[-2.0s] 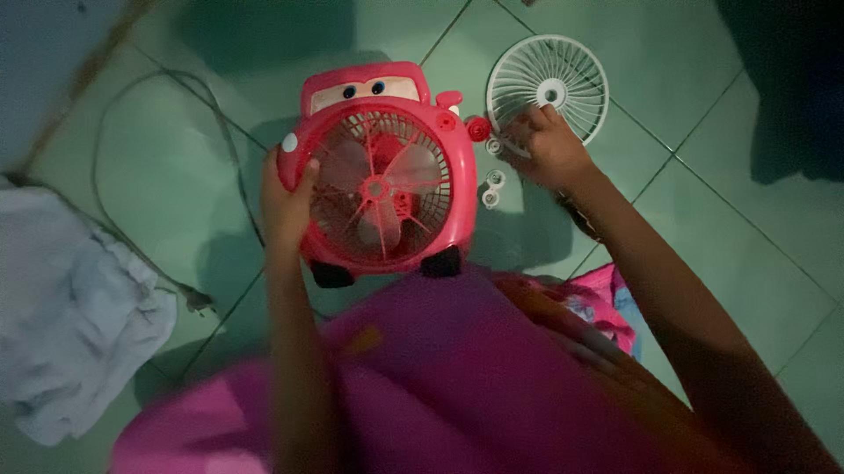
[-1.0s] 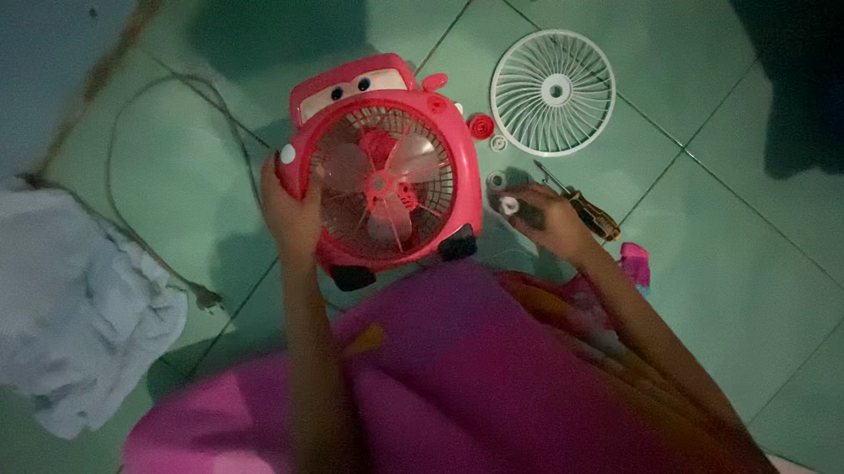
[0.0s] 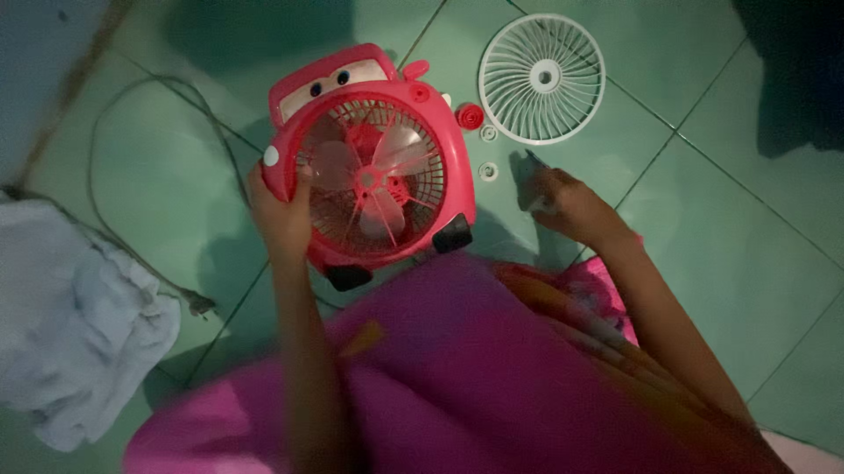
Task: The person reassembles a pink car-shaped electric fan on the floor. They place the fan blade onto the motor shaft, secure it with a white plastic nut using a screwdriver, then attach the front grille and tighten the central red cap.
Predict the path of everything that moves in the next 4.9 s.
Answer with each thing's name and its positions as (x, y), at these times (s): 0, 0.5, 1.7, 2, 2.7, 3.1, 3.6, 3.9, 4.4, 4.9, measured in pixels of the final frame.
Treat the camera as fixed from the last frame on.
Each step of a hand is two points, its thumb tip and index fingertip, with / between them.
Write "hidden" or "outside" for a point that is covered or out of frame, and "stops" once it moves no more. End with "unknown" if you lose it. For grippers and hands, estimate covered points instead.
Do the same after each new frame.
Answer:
white plastic hub nut: (539, 204) hidden (373, 170) (370, 181) stops
white plastic ring: (488, 172) (488, 172) (488, 172) (488, 172) (485, 170) (503, 201) hidden hidden hidden hidden
left hand: (306, 169)/(267, 157) (309, 166)/(275, 156) (376, 192)/(355, 163) (379, 196)/(357, 169) (375, 191)/(355, 174) (374, 190)/(355, 172) (379, 194)/(358, 169) (388, 196)/(332, 159) (438, 244)/(424, 218) (387, 238)/(380, 219)
right hand: (535, 218)/(529, 183) (529, 213)/(526, 199) (376, 187)/(378, 160) (477, 152)/(483, 121) (489, 184)/(489, 164) (506, 218)/(507, 185) (490, 183)/(487, 175) (496, 190)/(489, 169) (466, 208)/(454, 207) (418, 213)/(410, 215)

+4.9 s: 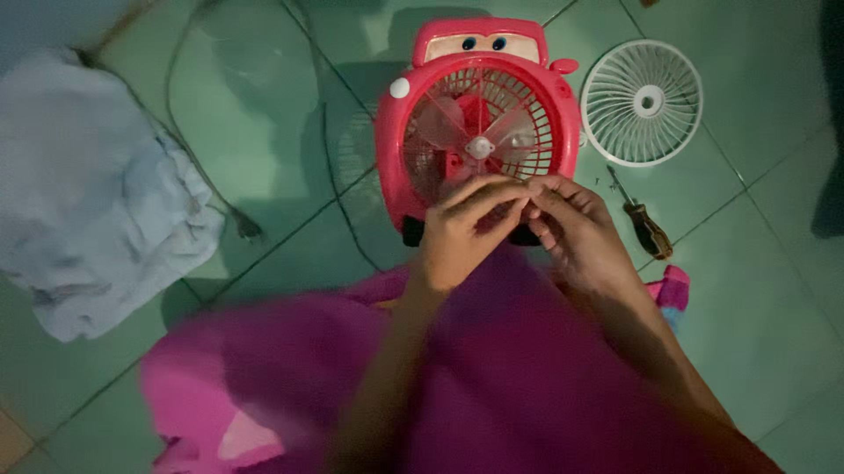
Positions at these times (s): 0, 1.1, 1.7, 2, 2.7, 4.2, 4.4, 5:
black and yellow screwdriver: (644, 224) (644, 224) (644, 224) (644, 224) (653, 218) (552, 109) (548, 107) (543, 113)
left hand: (519, 205)/(524, 183) (466, 161)/(462, 145) (475, 158)/(470, 144) (473, 159)/(467, 140) (473, 155)/(459, 129) (492, 153)/(488, 135) stops
right hand: (543, 189)/(531, 189) (503, 156)/(508, 141) (504, 157)/(503, 140) (511, 167)/(514, 130) (658, 242)/(680, 224) (527, 124)/(552, 69) (507, 122)/(538, 79) (531, 111)/(582, 78)

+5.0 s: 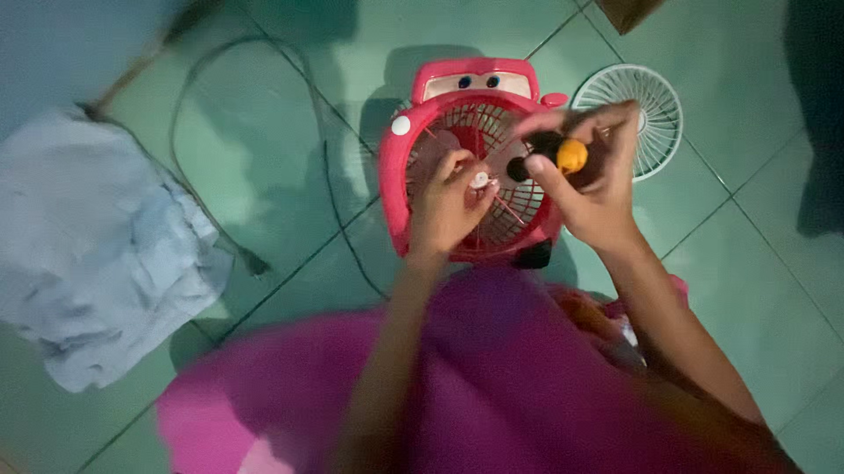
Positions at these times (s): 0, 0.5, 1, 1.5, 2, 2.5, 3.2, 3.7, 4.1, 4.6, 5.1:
black and yellow screwdriver: (542, 161) (529, 148) (520, 138) (541, 160) (527, 152) (508, 157) (531, 165) (523, 155) (525, 156) (519, 171) (548, 167)
right hand: (530, 159)/(576, 127) (532, 153)/(535, 124) (536, 137)/(517, 100) (506, 171)/(546, 130) (525, 168)/(517, 131) (517, 175)/(489, 150) (533, 173)/(549, 116) (516, 168)/(533, 126) (559, 166)/(548, 130) (531, 196)/(556, 157) (591, 164)/(580, 124)

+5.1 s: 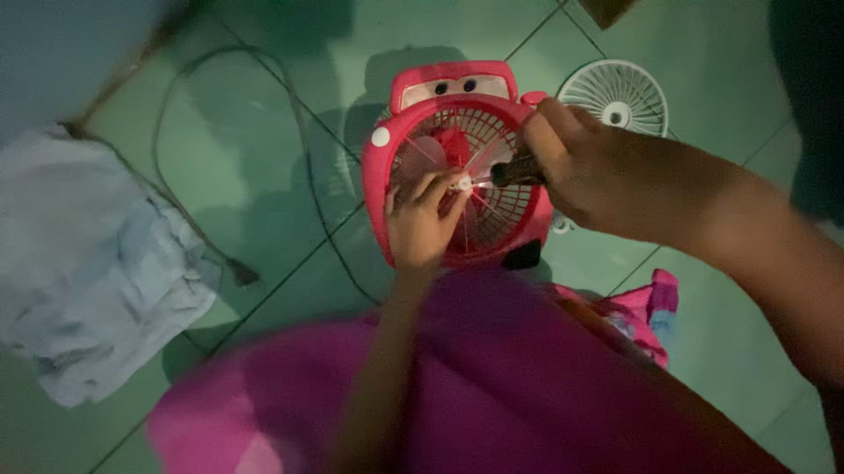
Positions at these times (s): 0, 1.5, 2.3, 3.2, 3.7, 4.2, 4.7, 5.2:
black and yellow screwdriver: (517, 171) (503, 168) (510, 171) (502, 167) (517, 161) (520, 136) (476, 148) (478, 147)
left hand: (468, 192)/(458, 172) (464, 191)/(455, 171) (460, 196)/(451, 174) (459, 192)/(452, 168) (455, 192)/(448, 166) (439, 190)/(433, 178) stops
right hand: (561, 166)/(548, 127) (528, 163)/(512, 119) (515, 170)/(553, 148) (517, 184)/(519, 136) (513, 173)/(547, 148) (508, 158)/(538, 99) (466, 169)/(495, 121) (469, 169)/(496, 119)

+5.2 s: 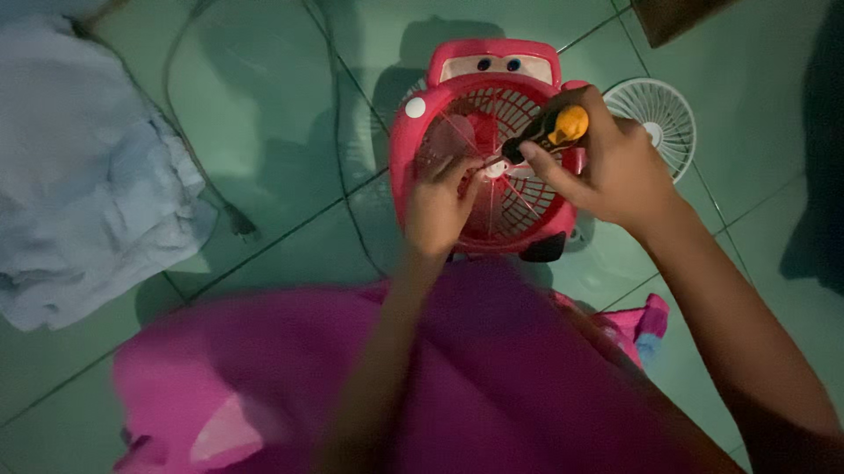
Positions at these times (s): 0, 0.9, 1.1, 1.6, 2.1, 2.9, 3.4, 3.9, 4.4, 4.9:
black and yellow screwdriver: (539, 136) (516, 153) (515, 151) (522, 149) (524, 141) (515, 152) (528, 145) (523, 146) (528, 156) (527, 159)
right hand: (527, 157)/(563, 109) (565, 161)/(551, 106) (547, 159)/(548, 98) (553, 163)/(568, 124) (577, 137)/(556, 89) (569, 166)/(542, 140) (567, 145)/(548, 92) (531, 156)/(569, 129) (526, 180)/(539, 130) (545, 177)/(542, 112)

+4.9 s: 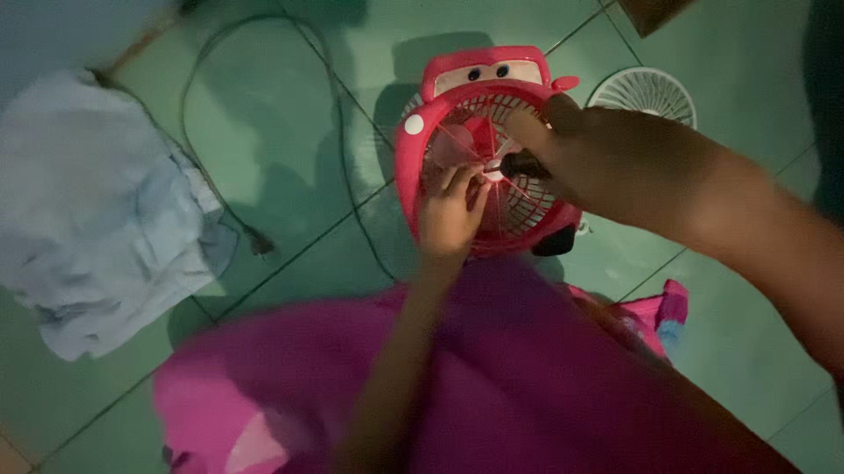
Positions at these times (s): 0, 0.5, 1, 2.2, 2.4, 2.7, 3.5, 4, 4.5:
black and yellow screwdriver: (521, 165) (531, 163) (519, 168) (518, 161) (518, 158) (516, 162) (511, 170) (532, 166) (719, 219)
right hand: (540, 180)/(532, 118) (558, 166)/(559, 146) (582, 182)/(567, 145) (574, 181)/(532, 139) (572, 174)/(543, 131) (535, 165)/(558, 145) (539, 195)/(553, 156) (524, 188)/(557, 148) (703, 234)/(724, 215)

